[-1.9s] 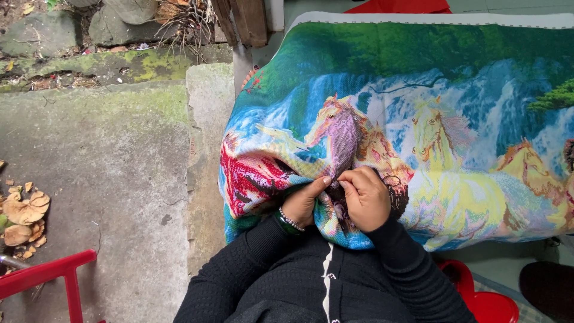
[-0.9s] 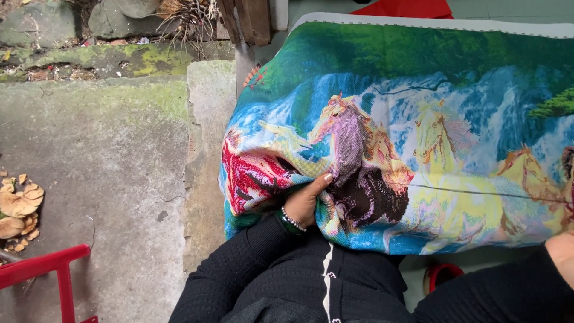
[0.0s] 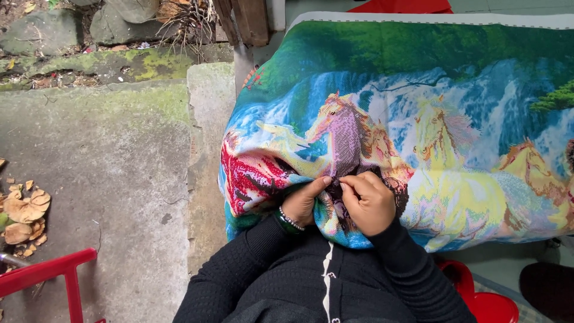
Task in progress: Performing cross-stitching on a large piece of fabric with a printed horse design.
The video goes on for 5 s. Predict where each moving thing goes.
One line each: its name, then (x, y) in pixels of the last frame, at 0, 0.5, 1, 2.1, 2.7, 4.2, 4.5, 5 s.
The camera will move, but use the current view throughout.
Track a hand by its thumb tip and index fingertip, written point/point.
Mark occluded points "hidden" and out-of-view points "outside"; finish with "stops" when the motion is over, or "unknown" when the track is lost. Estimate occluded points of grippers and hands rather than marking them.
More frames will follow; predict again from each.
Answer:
needle with dark thread: (336, 180) (337, 181) (336, 180) (464, 182) (339, 181) (336, 179) (332, 184) (551, 202)
right hand: (345, 182)/(342, 179) (344, 178)/(341, 178) (344, 176)/(341, 178) (499, 183)/(484, 182) (347, 185)/(343, 182) (344, 180)/(339, 174) (344, 184)/(343, 186) outside/(573, 203)

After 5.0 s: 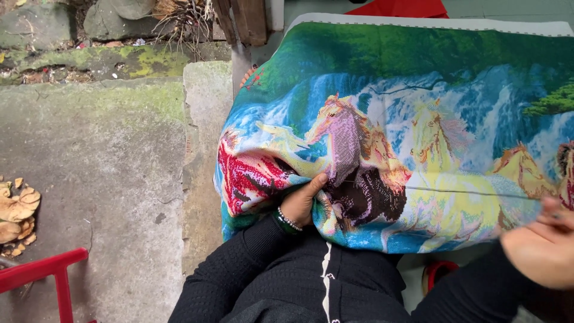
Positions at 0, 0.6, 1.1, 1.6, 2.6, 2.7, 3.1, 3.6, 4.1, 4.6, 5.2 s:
needle with dark thread: (544, 205) (337, 183) (337, 182) (335, 182) (562, 216) (510, 210) (335, 189) (336, 182) stops
left hand: (326, 175)/(331, 159) (337, 175)/(334, 166) (339, 176)/(334, 167) (338, 176)/(336, 167) (325, 174)/(331, 158) (326, 175)/(331, 158) (334, 173)/(333, 164) (336, 174)/(334, 163) stops
right hand: outside/(566, 206) (345, 186)/(342, 182) (345, 184)/(341, 182) (342, 180)/(340, 181) outside unknown

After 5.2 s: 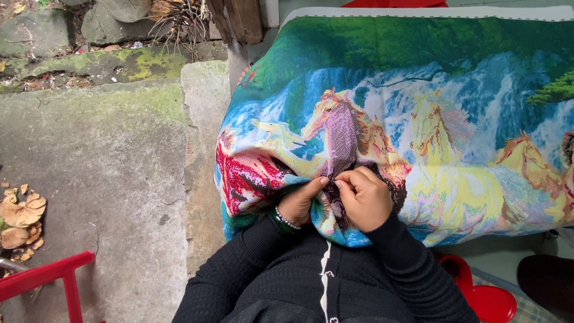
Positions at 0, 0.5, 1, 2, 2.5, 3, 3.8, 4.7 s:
left hand: (336, 174)/(331, 161) (335, 174)/(330, 162) (333, 173)/(331, 162) (331, 180)/(334, 172) (335, 176)/(334, 172) (334, 176)/(335, 173) (336, 181)/(338, 175) (336, 175)/(333, 169)
right hand: (339, 180)/(338, 179) (340, 181)/(339, 181) (338, 180)/(338, 179) (338, 179)/(338, 180) (337, 179)/(338, 181) (337, 178)/(337, 181) (336, 183)/(338, 181) (351, 187)/(346, 180)

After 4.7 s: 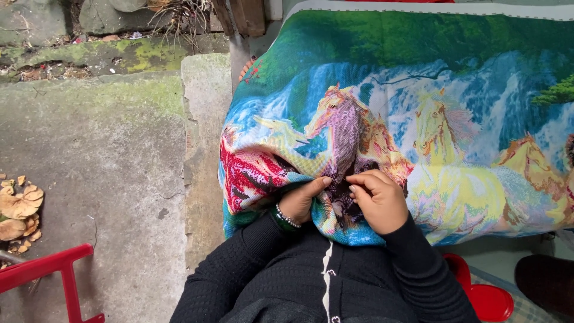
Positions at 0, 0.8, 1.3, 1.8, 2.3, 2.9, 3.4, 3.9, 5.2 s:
needle with dark thread: (344, 179) (338, 180) (337, 180) (337, 180) (337, 179) (336, 177) (340, 187) (560, 232) (338, 178)
left hand: (340, 173)/(336, 167) (334, 172)/(332, 163) (337, 172)/(334, 163) (338, 172)/(333, 162) (336, 172)/(333, 162) (338, 173)/(336, 167) (333, 173)/(335, 166) (324, 172)/(329, 154) (338, 171)/(335, 163)
right hand: (354, 186)/(349, 178) (347, 184)/(342, 179) (345, 181)/(342, 179) (345, 179)/(341, 179) (345, 178)/(341, 178) (342, 179)/(341, 174) (376, 199)/(361, 192) (570, 236)/(562, 225) (345, 181)/(342, 179)

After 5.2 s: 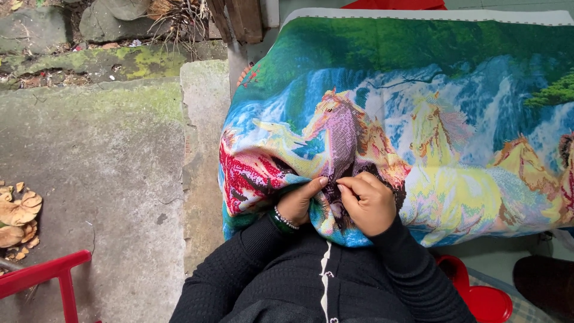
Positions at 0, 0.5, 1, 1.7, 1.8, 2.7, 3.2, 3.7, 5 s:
needle with dark thread: (335, 181) (334, 181) (335, 181) (323, 182) (325, 182) (362, 184) (334, 181) stops
right hand: (342, 184)/(338, 182) (341, 180)/(338, 180) (341, 180)/(338, 180) (333, 184)/(325, 183) (332, 186)/(327, 188) (379, 190)/(372, 184) (342, 186)/(338, 182) (340, 183)/(337, 182) (341, 181)/(341, 178)

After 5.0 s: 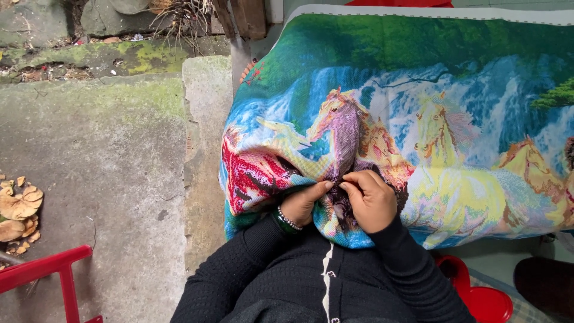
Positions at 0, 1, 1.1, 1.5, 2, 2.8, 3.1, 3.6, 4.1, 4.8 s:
left hand: (339, 179)/(336, 167) (326, 178)/(330, 160) (327, 179)/(330, 161) (337, 175)/(331, 163) (338, 178)/(331, 164) (339, 178)/(332, 163) (338, 177)/(329, 162) (337, 174)/(328, 160) (335, 172)/(324, 160) (332, 169)/(323, 160)

